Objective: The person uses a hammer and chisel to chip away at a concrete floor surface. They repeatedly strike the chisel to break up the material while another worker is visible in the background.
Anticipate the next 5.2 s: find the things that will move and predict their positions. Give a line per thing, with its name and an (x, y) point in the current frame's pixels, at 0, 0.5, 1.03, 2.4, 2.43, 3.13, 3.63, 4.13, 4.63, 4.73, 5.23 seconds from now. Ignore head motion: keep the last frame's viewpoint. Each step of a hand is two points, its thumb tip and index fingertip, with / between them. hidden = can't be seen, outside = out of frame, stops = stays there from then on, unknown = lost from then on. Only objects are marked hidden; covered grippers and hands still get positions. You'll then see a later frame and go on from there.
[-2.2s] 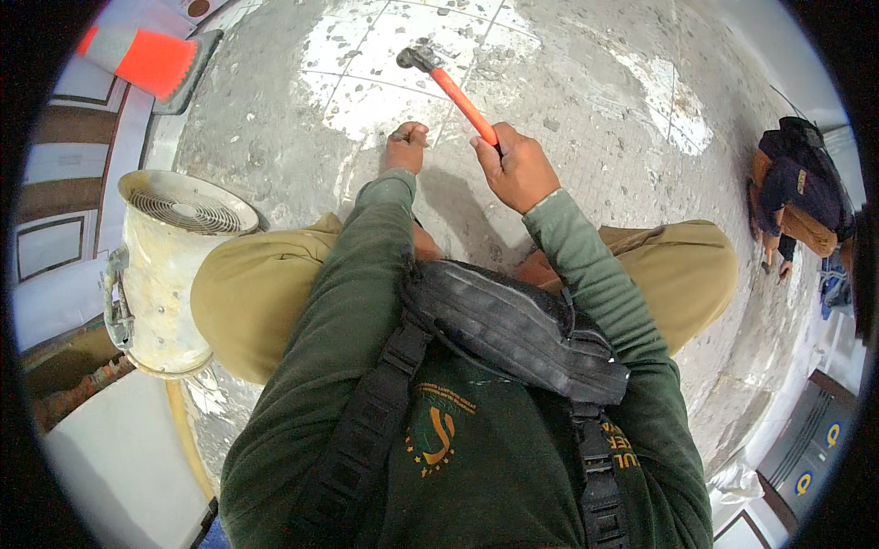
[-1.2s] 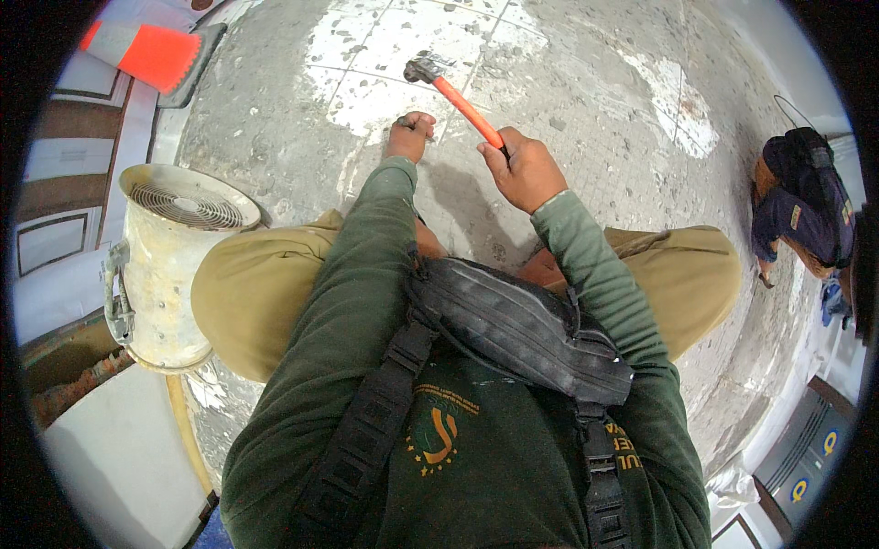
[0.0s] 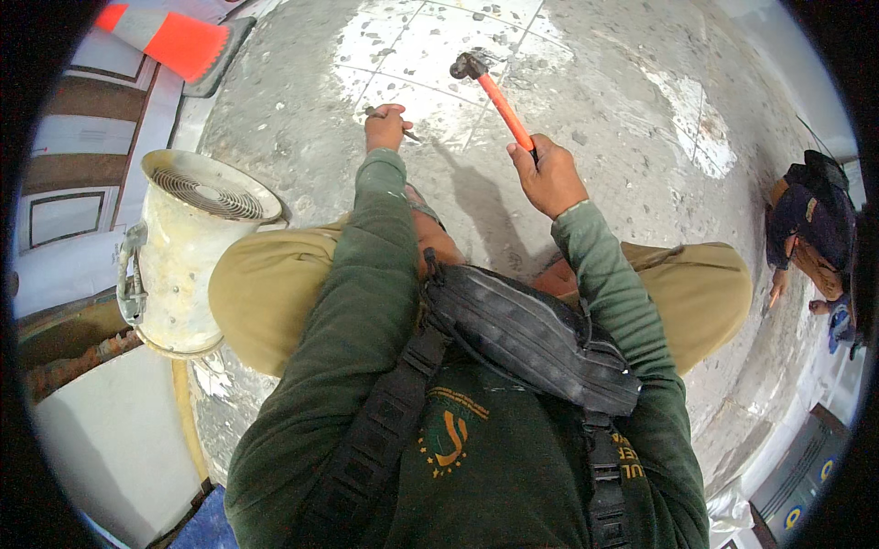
orange-handled claw hammer: (496, 100) (493, 103) (501, 58) (486, 65) (490, 65) (491, 89) (479, 85) (532, 53) (551, 78) (467, 151) (485, 146)
thin metal chisel: (391, 125) (425, 131) (439, 130) (436, 131) (433, 130) (425, 124) (442, 133) (450, 142) (456, 145) (433, 137) (450, 136)
left hand: (398, 111)/(404, 110) (437, 122)/(442, 125) (452, 128)/(455, 133) (448, 127)/(453, 133) (446, 126)/(452, 132) (434, 112)/(443, 116) (456, 129)/(459, 137) (463, 137)/(463, 145) (470, 138)/(472, 147) (450, 134)/(448, 141) (467, 128)/(466, 138)
right hand: (514, 148)/(527, 156) (510, 151)/(525, 158) (493, 132)/(504, 135) (491, 131)/(508, 138) (491, 131)/(507, 137) (510, 140)/(525, 148) (502, 144)/(520, 149) (500, 139)/(513, 141) (509, 158)/(523, 162) (495, 179)/(509, 178) (507, 176)/(522, 177)

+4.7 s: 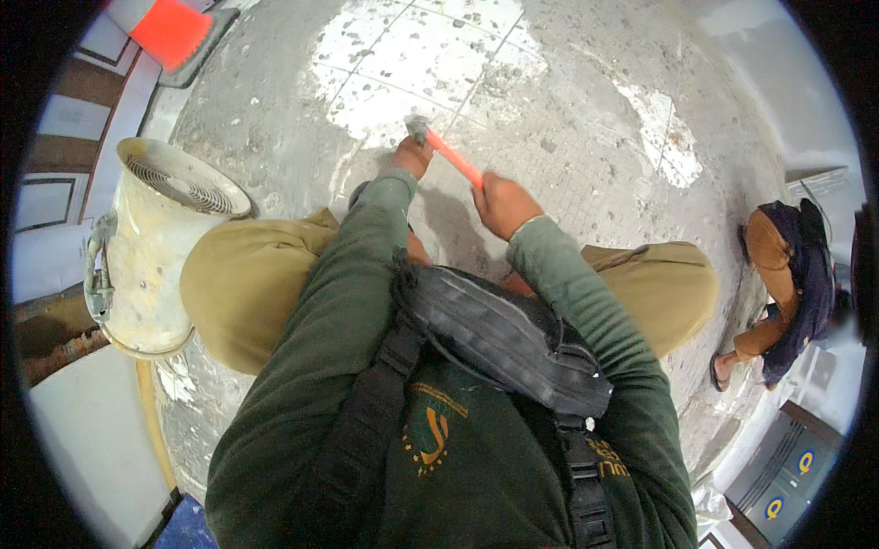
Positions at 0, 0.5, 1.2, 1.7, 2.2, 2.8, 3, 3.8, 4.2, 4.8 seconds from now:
orange-handled claw hammer: (452, 156) (469, 154) (508, 100) (483, 112) (498, 116) (459, 86) (452, 76) (452, 106) (457, 93) (420, 105)
thin metal chisel: (416, 144) (433, 144) (401, 131) (401, 138) (393, 140) (399, 139) (400, 138) (386, 144) (395, 137) (390, 145)
left hand: (433, 141)/(430, 149) (450, 137)/(448, 147) (409, 115)/(416, 122) (412, 123)/(418, 133) (397, 126)/(405, 129) (410, 129)/(415, 135) (412, 130)/(417, 137) (393, 131)/(400, 134) (403, 129)/(410, 133) (402, 132)/(408, 138)
right hand: (476, 184)/(489, 184) (487, 183)/(501, 185) (509, 152)/(517, 157) (494, 158)/(505, 167) (503, 156)/(512, 167) (474, 140)/(485, 148) (445, 139)/(456, 137) (470, 154)/(485, 159) (471, 146)/(486, 153) (447, 152)/(462, 152)

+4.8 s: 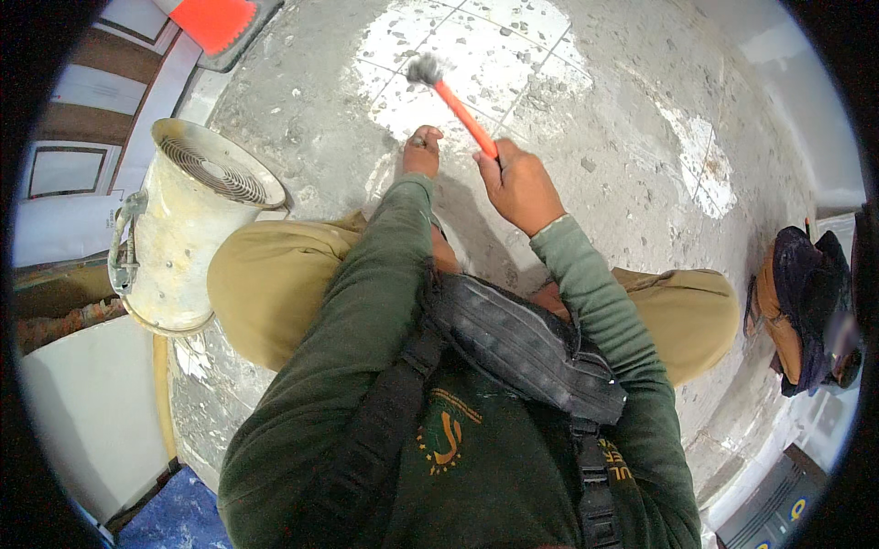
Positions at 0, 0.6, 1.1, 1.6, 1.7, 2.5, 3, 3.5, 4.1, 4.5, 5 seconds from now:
orange-handled claw hammer: (456, 107) (490, 92) (489, 94) (465, 158) (467, 141) (496, 103) (491, 93) (470, 145) (491, 107) (486, 117) (458, 150)
thin metal chisel: (422, 144) (422, 138) (435, 139) (439, 146) (439, 148) (424, 133) (440, 137) (444, 139) (430, 133) (440, 137) (422, 140)
left hand: (435, 132)/(441, 138) (426, 124)/(435, 127) (446, 126)/(453, 134) (443, 132)/(445, 136) (450, 133)/(453, 141) (428, 113)/(439, 120) (456, 127)/(460, 136) (456, 124)/(459, 132) (438, 118)/(443, 124) (443, 125)/(445, 135) (432, 127)/(431, 133)
right hand: (481, 160)/(497, 161) (502, 152)/(518, 157) (506, 152)/(519, 157) (480, 185)/(496, 184) (486, 179)/(503, 179) (510, 157)/(527, 166) (492, 162)/(506, 165) (491, 177)/(507, 177) (509, 160)/(524, 166) (483, 164)/(497, 163) (475, 175)/(490, 177)

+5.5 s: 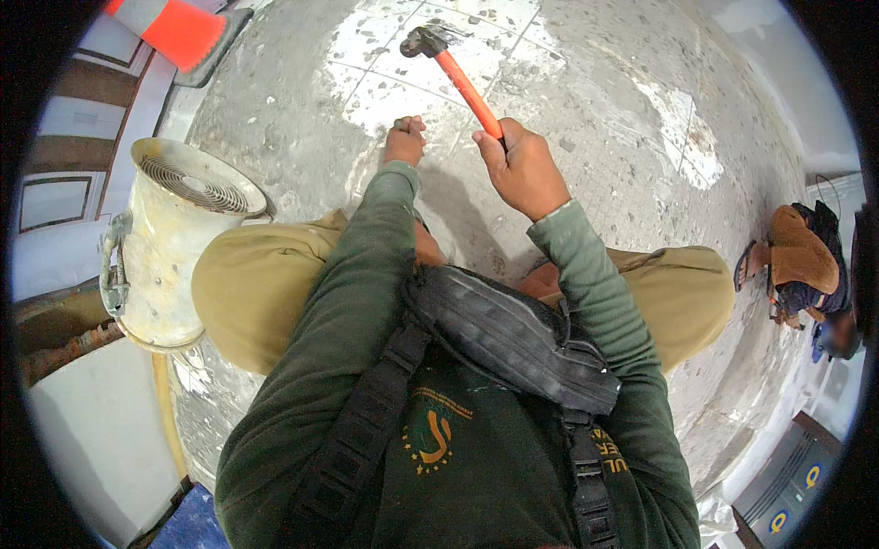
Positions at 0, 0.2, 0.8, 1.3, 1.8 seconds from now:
orange-handled claw hammer: (460, 82) (452, 55) (427, 122) (460, 80) (450, 80)
thin metal chisel: (407, 130) (404, 134) (395, 137) (388, 133) (404, 136)
left hand: (415, 119)/(420, 126) (418, 121)/(420, 130) (415, 125)/(417, 133) (391, 117)/(399, 118) (414, 123)/(417, 129)
right hand: (479, 138)/(496, 144) (462, 128)/(479, 132) (453, 164)/(468, 164) (475, 136)/(493, 144) (468, 137)/(486, 143)

